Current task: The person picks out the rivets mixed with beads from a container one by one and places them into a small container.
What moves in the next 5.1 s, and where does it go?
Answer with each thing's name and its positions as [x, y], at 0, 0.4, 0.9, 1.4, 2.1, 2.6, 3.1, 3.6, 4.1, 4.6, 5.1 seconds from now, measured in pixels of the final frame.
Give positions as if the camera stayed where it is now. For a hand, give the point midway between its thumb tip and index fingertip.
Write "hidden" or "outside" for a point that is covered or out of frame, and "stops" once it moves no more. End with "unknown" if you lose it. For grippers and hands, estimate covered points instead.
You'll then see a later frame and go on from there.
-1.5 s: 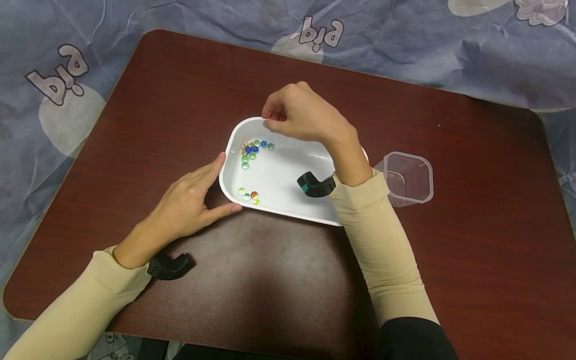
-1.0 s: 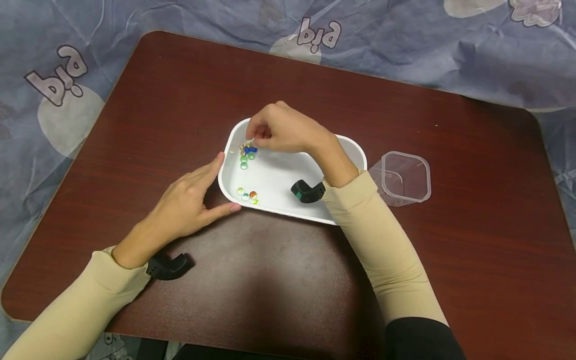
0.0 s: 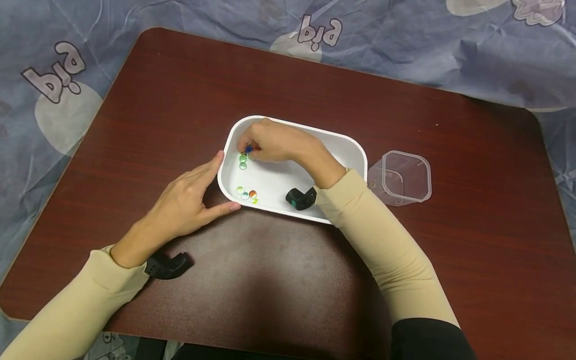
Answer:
small brass rivet: hidden hidden hidden hidden [257, 146] [265, 146] [273, 146] [280, 144] [300, 145] [322, 137] [344, 135]
right hand: [254, 155] [258, 157] [257, 162] [257, 156] [266, 148] [276, 147] [285, 146] [290, 146] [310, 146] [333, 140] [354, 138]

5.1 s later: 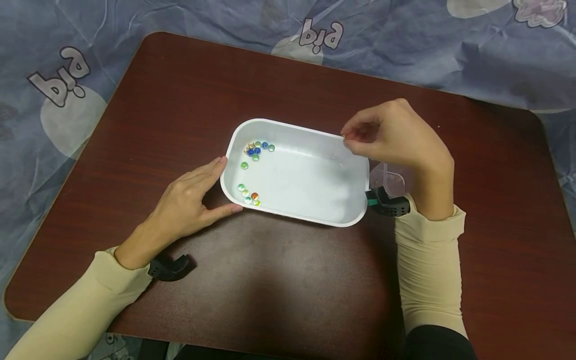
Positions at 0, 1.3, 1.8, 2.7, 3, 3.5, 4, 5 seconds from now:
small brass rivet: [345, 137] [394, 139] [413, 139] [405, 171] [402, 182] stops
right hand: [355, 140] [403, 141] [421, 142] [439, 150] [434, 150] [417, 147] [389, 147] [352, 144]

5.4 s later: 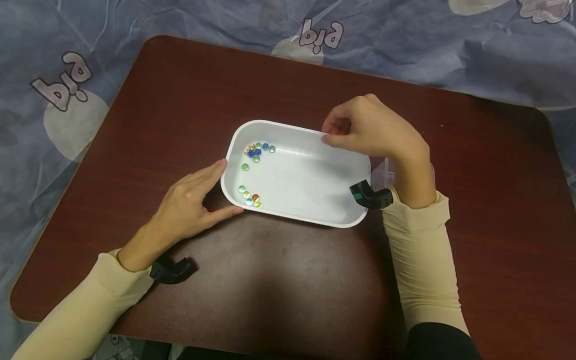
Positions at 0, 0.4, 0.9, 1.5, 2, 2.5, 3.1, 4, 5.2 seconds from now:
right hand: [334, 136] [316, 123] [288, 117] [265, 141] [263, 149] [262, 151] [260, 157] [257, 161] [266, 159]

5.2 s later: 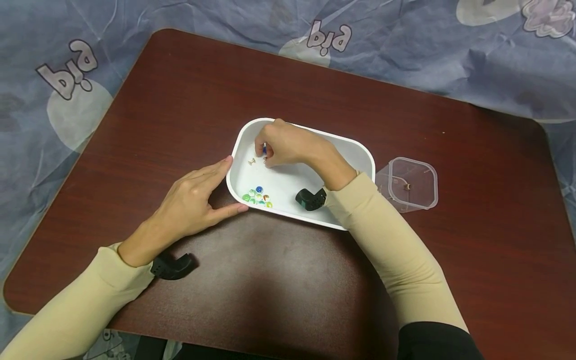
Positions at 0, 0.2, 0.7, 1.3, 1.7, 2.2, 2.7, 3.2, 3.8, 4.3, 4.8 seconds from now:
small brass rivet: hidden hidden hidden [271, 158] [276, 154] [281, 146] [298, 150] [313, 156] [330, 152] [341, 151] [353, 150]
right hand: [272, 158] [273, 158] [276, 158] [281, 154] [286, 152] [292, 146] [313, 151] [326, 155] [342, 151] [354, 152] [364, 152]

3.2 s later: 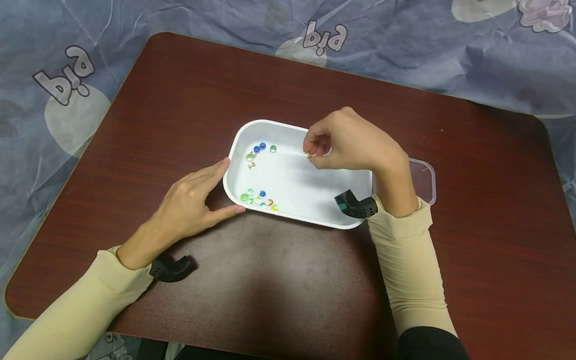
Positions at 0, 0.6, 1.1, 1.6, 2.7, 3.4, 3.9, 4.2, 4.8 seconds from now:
small brass rivet: [309, 156] [325, 152] [337, 151] [349, 150] [378, 151] [398, 153] [410, 154] [416, 156] [428, 154]
right hand: [321, 155] [337, 151] [349, 152] [360, 151] [390, 155] [407, 157] [421, 159] [426, 161] [437, 161]

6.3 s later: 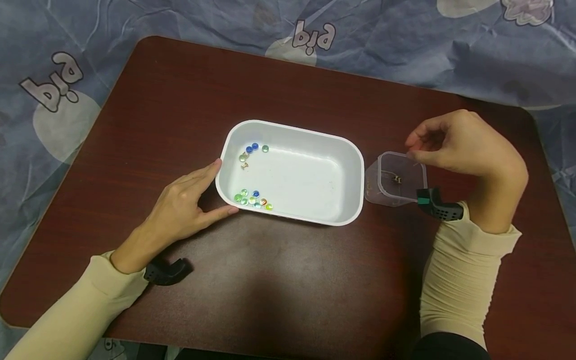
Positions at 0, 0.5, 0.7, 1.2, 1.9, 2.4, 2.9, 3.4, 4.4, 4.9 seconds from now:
right hand: [418, 153] [410, 147] [403, 146] [388, 142] [364, 140] [345, 137] [330, 129] [306, 118] [258, 147] [256, 157]

